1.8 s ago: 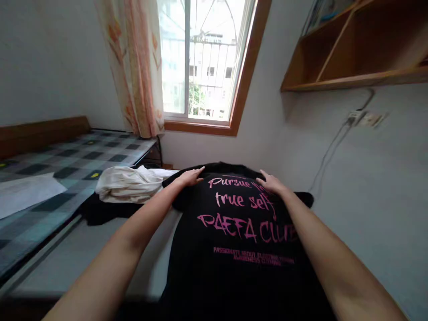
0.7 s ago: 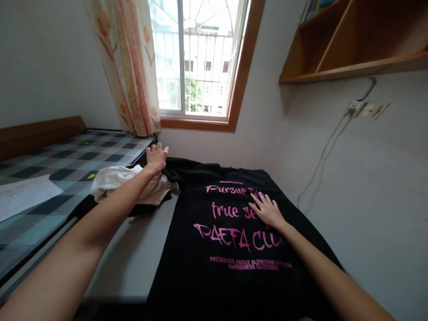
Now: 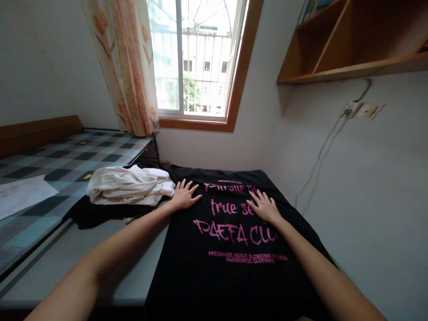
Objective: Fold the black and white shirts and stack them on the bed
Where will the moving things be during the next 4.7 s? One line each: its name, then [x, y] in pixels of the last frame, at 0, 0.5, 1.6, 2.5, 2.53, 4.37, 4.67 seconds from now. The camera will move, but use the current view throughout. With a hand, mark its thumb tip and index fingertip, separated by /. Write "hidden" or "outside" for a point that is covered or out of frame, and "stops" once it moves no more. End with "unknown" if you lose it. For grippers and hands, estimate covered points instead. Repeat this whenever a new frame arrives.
black T-shirt with pink lettering: [234, 232] [235, 220] [242, 236] [238, 245] stops
white T-shirt: [128, 185] [128, 185] [128, 185] [128, 185] [127, 190] [166, 196] [160, 194]
left hand: [202, 196]/[198, 185] [203, 187]/[201, 180] [175, 188]/[176, 189] [151, 186]/[146, 172] [150, 185]/[144, 170] [121, 206]/[135, 179] [115, 193]/[122, 180]

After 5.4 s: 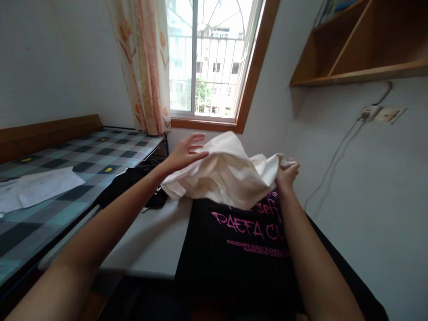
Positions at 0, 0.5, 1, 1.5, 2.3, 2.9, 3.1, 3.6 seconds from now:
white T-shirt: [224, 173] [232, 198] stops
left hand: [207, 153]/[204, 139] [212, 201]/[214, 195] [202, 199]/[208, 192] [199, 198]/[202, 184] [195, 190]/[198, 180] [195, 183]/[193, 191] stops
right hand: [274, 164]/[286, 159] [229, 194]/[230, 190] [227, 195]/[227, 194] [267, 186]/[266, 180] unknown

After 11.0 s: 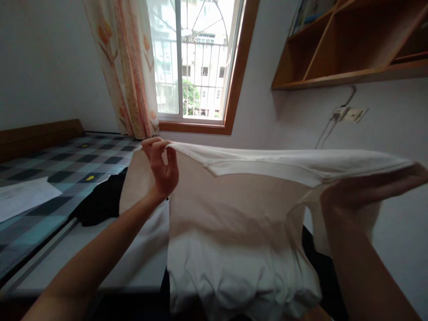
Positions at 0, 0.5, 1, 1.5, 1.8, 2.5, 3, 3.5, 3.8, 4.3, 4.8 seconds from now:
white T-shirt: [237, 227] [230, 231] [230, 233] [230, 231] [230, 233] [226, 225] [225, 220] [221, 219] [224, 222] [229, 226] [231, 227]
left hand: [170, 149]/[172, 148] [193, 176]/[194, 169] [178, 179]/[174, 180] [172, 168]/[171, 168] [171, 174]/[169, 173] [191, 174]/[189, 175] [188, 167]/[188, 168] [187, 165]/[186, 166] [181, 170]/[181, 169] [169, 171]/[171, 171] [179, 175]/[182, 173]

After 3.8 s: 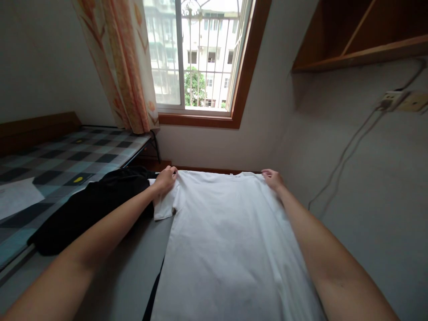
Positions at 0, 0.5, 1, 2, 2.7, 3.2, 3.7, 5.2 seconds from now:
white T-shirt: [227, 243] [234, 252] [237, 256] [229, 259] [243, 297] outside [256, 309] [237, 286]
left hand: [176, 174]/[176, 173] [161, 176]/[165, 175] [172, 183]/[177, 180] [181, 207]/[182, 205] [179, 241]/[174, 237] outside/[178, 296] outside/[159, 294] [148, 199]/[147, 184]
right hand: [264, 174]/[261, 171] [284, 207]/[288, 210] unknown

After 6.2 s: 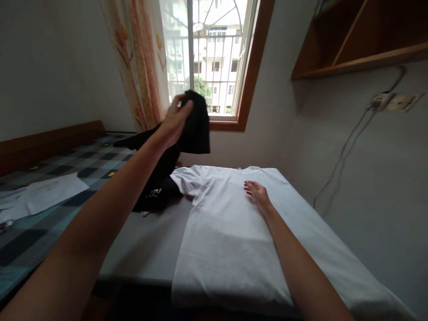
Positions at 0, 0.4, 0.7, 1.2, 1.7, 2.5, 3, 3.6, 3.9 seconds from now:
black shirt with white logo: [169, 190] [196, 193] [197, 193] [195, 192] [195, 193] [195, 193] [202, 193] stops
right hand: [247, 182]/[245, 183] [243, 183]/[242, 180] [242, 186]/[242, 182] [240, 190]/[241, 186] [239, 190]/[240, 186] [238, 191]/[239, 186] [263, 179]/[259, 178] [271, 179]/[265, 180] [278, 172]/[272, 176]

